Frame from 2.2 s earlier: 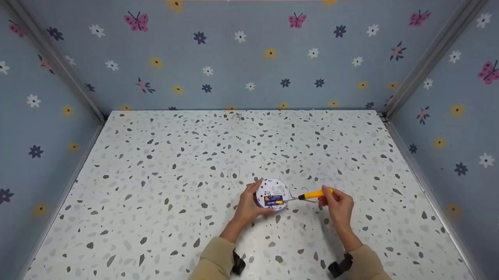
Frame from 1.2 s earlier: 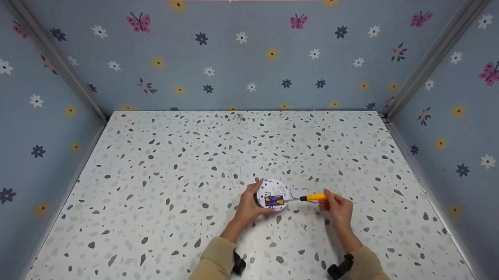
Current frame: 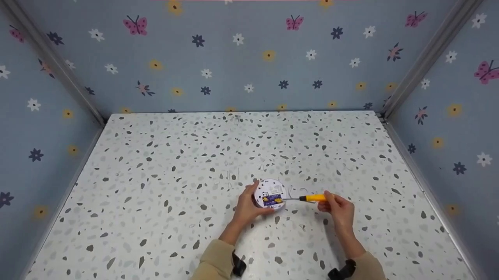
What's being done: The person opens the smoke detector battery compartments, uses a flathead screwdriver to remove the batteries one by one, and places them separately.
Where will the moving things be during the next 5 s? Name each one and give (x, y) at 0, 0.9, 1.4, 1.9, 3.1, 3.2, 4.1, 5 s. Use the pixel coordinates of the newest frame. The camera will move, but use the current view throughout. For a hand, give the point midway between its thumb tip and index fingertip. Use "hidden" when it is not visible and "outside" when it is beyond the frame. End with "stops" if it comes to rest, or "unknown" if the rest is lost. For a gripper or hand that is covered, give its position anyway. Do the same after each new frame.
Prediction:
blue and yellow battery: (273, 202) (276, 200) (278, 199) (279, 198) (279, 198) (279, 198) (279, 194) (276, 191)
left hand: (261, 191) (256, 191) (253, 193) (251, 196) (261, 172) (262, 172) (258, 179) (254, 191)

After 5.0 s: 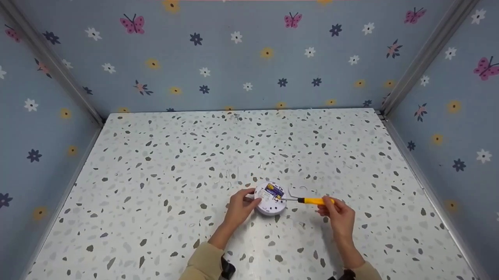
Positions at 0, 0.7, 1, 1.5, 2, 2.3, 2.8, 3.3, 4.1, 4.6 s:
yellow-handled screwdriver: (309, 201) (309, 199) (309, 199) (309, 198) (308, 196) (307, 194) (305, 191) (302, 188) stops
right hand: (320, 193) (320, 192) (320, 192) (320, 191) (318, 188) (316, 186) (312, 183) (304, 178) (296, 175) (303, 174)

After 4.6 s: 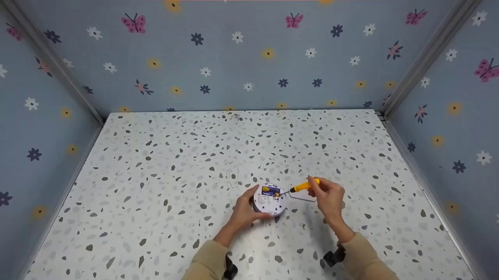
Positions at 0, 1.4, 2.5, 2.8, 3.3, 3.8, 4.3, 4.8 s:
right hand: (303, 175) (314, 182) (310, 180) (309, 180) (313, 179) stops

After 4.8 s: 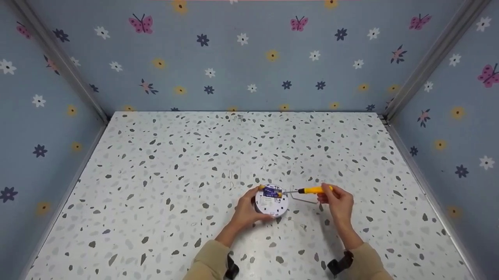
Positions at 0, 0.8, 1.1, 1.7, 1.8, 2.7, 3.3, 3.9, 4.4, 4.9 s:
yellow-handled screwdriver: (309, 191) (320, 181) (324, 179) (322, 176) (321, 177) stops
right hand: (318, 180) (329, 174) (330, 172) (329, 173) (329, 175) (329, 180) (317, 183) (296, 186) (280, 187) (268, 183)

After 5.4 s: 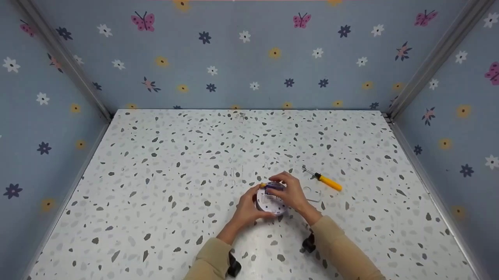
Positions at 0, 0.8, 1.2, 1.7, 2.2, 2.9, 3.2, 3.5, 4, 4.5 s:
blue and yellow battery: (269, 186) (270, 185) (270, 185) (270, 184) (275, 177) (290, 168) stops
right hand: (262, 180) (259, 182) (259, 182) (260, 181) (264, 174) (278, 165) (281, 162) stops

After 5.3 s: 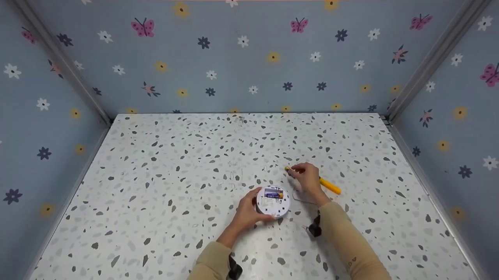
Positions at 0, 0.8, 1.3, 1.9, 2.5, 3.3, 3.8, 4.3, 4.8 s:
blue and yellow battery: (274, 195) (274, 195) (274, 195) (273, 195) (274, 195) (275, 195) (283, 184) (286, 176) (286, 174)
right hand: (284, 166) (283, 182) (277, 189) (274, 191) (274, 191) (275, 190) (281, 182) (284, 173) (283, 170)

